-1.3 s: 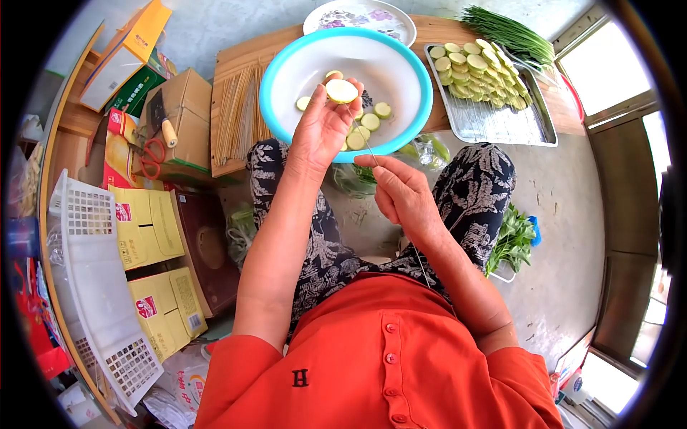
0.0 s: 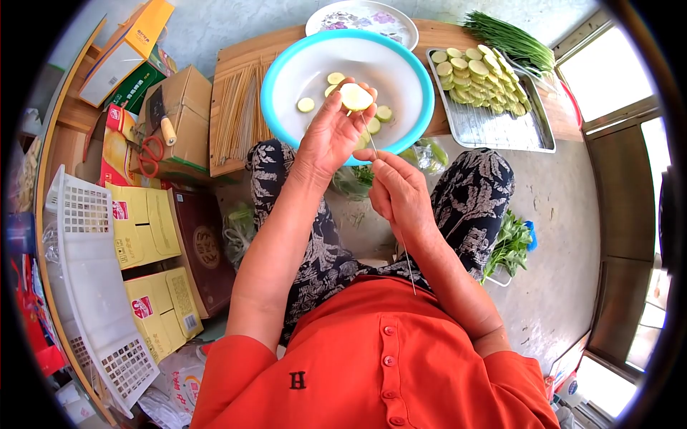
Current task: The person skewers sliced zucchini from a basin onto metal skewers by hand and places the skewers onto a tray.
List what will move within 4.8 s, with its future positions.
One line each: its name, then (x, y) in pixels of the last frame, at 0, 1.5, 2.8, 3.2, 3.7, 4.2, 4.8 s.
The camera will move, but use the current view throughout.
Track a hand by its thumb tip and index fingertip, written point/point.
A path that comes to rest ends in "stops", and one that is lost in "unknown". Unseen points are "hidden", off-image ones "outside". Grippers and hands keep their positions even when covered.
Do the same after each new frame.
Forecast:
zucchini slice: (355, 97) (379, 114) (424, 117) (424, 122) (417, 124) (380, 140) (365, 139)
zucchini slice: hidden hidden hidden hidden (382, 102) (341, 91) (338, 94)
thin skewer: (394, 204) (386, 154) (427, 159) (426, 161) (425, 170) (402, 190) (387, 185)
left hand: (337, 90)/(354, 83) (372, 110)/(383, 107) (353, 119)/(351, 117) (369, 133)/(382, 118) (381, 96)/(377, 96) (334, 73)/(344, 75) (319, 68)/(341, 82)
right hand: (378, 162)/(357, 158) (382, 143)/(369, 139) (426, 153)/(413, 146) (425, 156)/(413, 150) (423, 159)/(410, 154) (397, 184)/(384, 174) (382, 182)/(371, 174)

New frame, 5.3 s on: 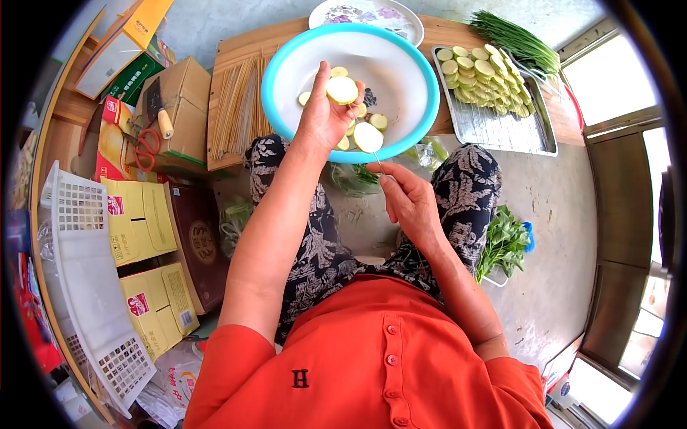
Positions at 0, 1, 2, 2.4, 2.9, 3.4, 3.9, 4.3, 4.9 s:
zucchini slice: (368, 137) (366, 122) (365, 121) (370, 125) (373, 123) (369, 102) (450, 52) (472, 40) (485, 66)
zucchini slice: (342, 90) (354, 96) (359, 95) (364, 97) (365, 95) (357, 78) (442, 36) (468, 21) (482, 53)
thin skewer: (390, 188) (386, 173) (383, 169) (384, 167) (387, 166) (392, 155) (468, 88) (476, 81) (489, 92)
left hand: (323, 62)/(344, 77) (331, 69)/(359, 82) (337, 85)/(378, 91) (342, 84)/(384, 94) (340, 82)/(383, 89) (327, 79)/(359, 81) (340, 84)/(364, 90) (342, 85)/(363, 90) (349, 91)/(367, 99)
right hand: (383, 181)/(373, 173) (381, 164)/(372, 158) (376, 165)/(367, 163) (376, 160)/(369, 163) (379, 158)/(374, 160) (397, 164)/(394, 158) (472, 97)/(470, 95) (478, 91)/(471, 90) (479, 86)/(475, 88)

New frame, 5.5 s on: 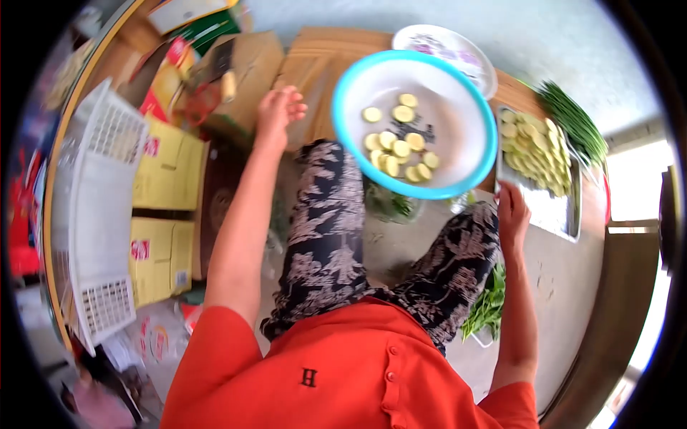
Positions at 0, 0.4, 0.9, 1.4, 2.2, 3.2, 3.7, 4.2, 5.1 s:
zucchini slice: hidden hidden hidden hidden (413, 153) (425, 129) (417, 129) (420, 131) (431, 142)
thin skewer: hidden hidden hidden (296, 107) (487, 208) (454, 256) (439, 253) stops
left hand: (289, 90)/(294, 89) (300, 128)/(297, 128) (297, 127)/(293, 134) (291, 121)/(292, 125) (422, 149)/(419, 146) (412, 114)/(428, 118) (400, 114)/(424, 125) (402, 116)/(429, 126) (416, 126)/(435, 133)
right hand: (504, 191)/(500, 182) (472, 200)/(467, 193) (472, 200)/(468, 193) (475, 200)/(472, 193) (514, 180)/(501, 170) (459, 211)/(442, 199) (439, 208)/(421, 198) unknown

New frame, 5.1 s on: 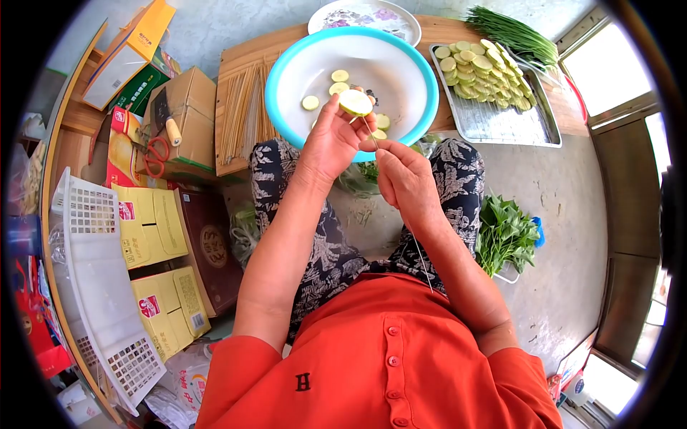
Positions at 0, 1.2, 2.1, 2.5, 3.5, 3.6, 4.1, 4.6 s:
zucchini slice: (355, 102) (360, 104) (365, 104) (361, 101) (434, 134) (434, 135) (414, 147) (371, 146)
zucchini slice: hidden hidden hidden hidden (354, 124) (354, 124) (354, 91) (331, 86)
thin skewer: (401, 197) (400, 201) (397, 198) (400, 183) (438, 177) (438, 177) (426, 188) (401, 192)
left hand: (333, 94)/(357, 92) (339, 96)/(365, 92) (344, 96)/(368, 91) (344, 95)/(369, 91) (345, 141)/(344, 130) (347, 141)/(346, 129) (347, 83)/(354, 87) (307, 71)/(340, 76)
right hand: (381, 152)/(362, 150) (378, 147)/(365, 127) (379, 136)/(361, 134) (389, 149)/(374, 157) (435, 155)/(425, 156) (435, 156)/(425, 157) (422, 167)/(408, 171) (385, 170)/(372, 176)

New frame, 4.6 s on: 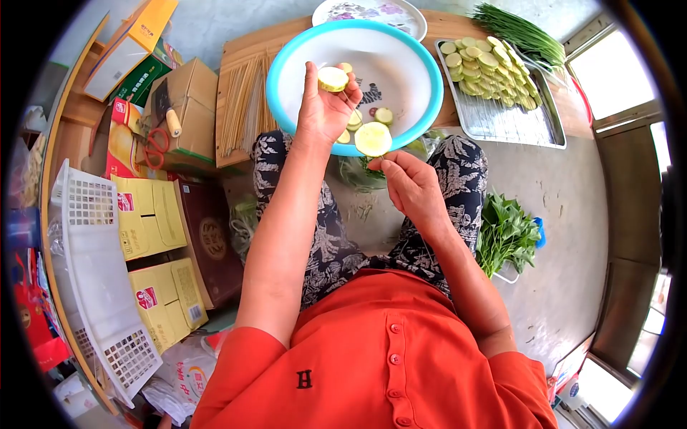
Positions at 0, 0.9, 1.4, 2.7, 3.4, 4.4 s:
zucchini slice: (372, 139) (371, 137) (369, 127) (365, 119) (355, 117) (351, 116)
zucchini slice: (333, 78) (339, 81) (346, 83) (353, 91) (340, 93) (338, 91)
thin skewer: (401, 188) (399, 186) (394, 174) (384, 162) stops
left hand: (309, 63)/(342, 68) (313, 65)/(350, 70) (320, 66)/(359, 71) (331, 80)/(366, 77) (317, 83)/(352, 77) (315, 84)/(348, 77)
right hand: (386, 164)/(373, 170) (385, 161)/(372, 169) (381, 151)/(369, 159) (379, 151)/(368, 153) (375, 159)/(366, 159) (380, 168)/(371, 169)

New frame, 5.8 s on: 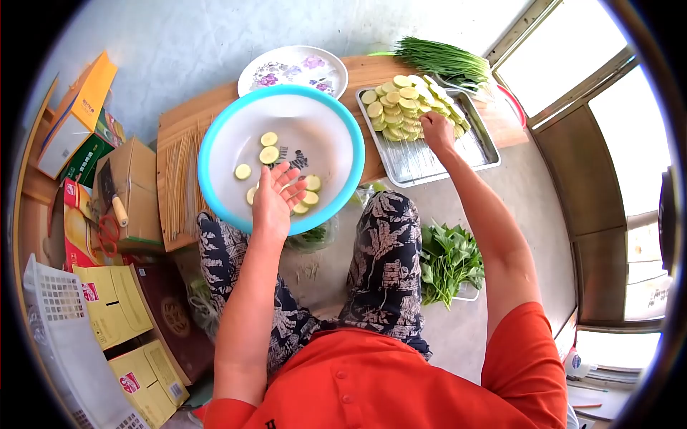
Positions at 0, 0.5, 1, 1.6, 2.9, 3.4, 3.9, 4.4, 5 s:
small stack of zucchini slices: hidden hidden hidden hidden hidden hidden (290, 183) (278, 168) (273, 174)
thin skewer: hidden hidden hidden hidden (294, 217) (365, 212) (365, 219) (359, 252) (345, 271)
left hand: (264, 167)/(287, 165) (254, 168)/(270, 164) (154, 197)/(160, 191) (190, 228)/(188, 229) (269, 242)/(272, 240) (282, 187)/(286, 174) (291, 187)/(294, 175) (266, 159)/(286, 150) (258, 165)/(281, 155)
right hand: (421, 117)/(420, 119) (413, 133)/(413, 136) (371, 191)/(374, 195) (356, 194)/(359, 195) (344, 182)/(328, 177) (375, 180)/(356, 178) (372, 186)/(353, 186) (345, 228)/(328, 222) (322, 243)/(304, 240)

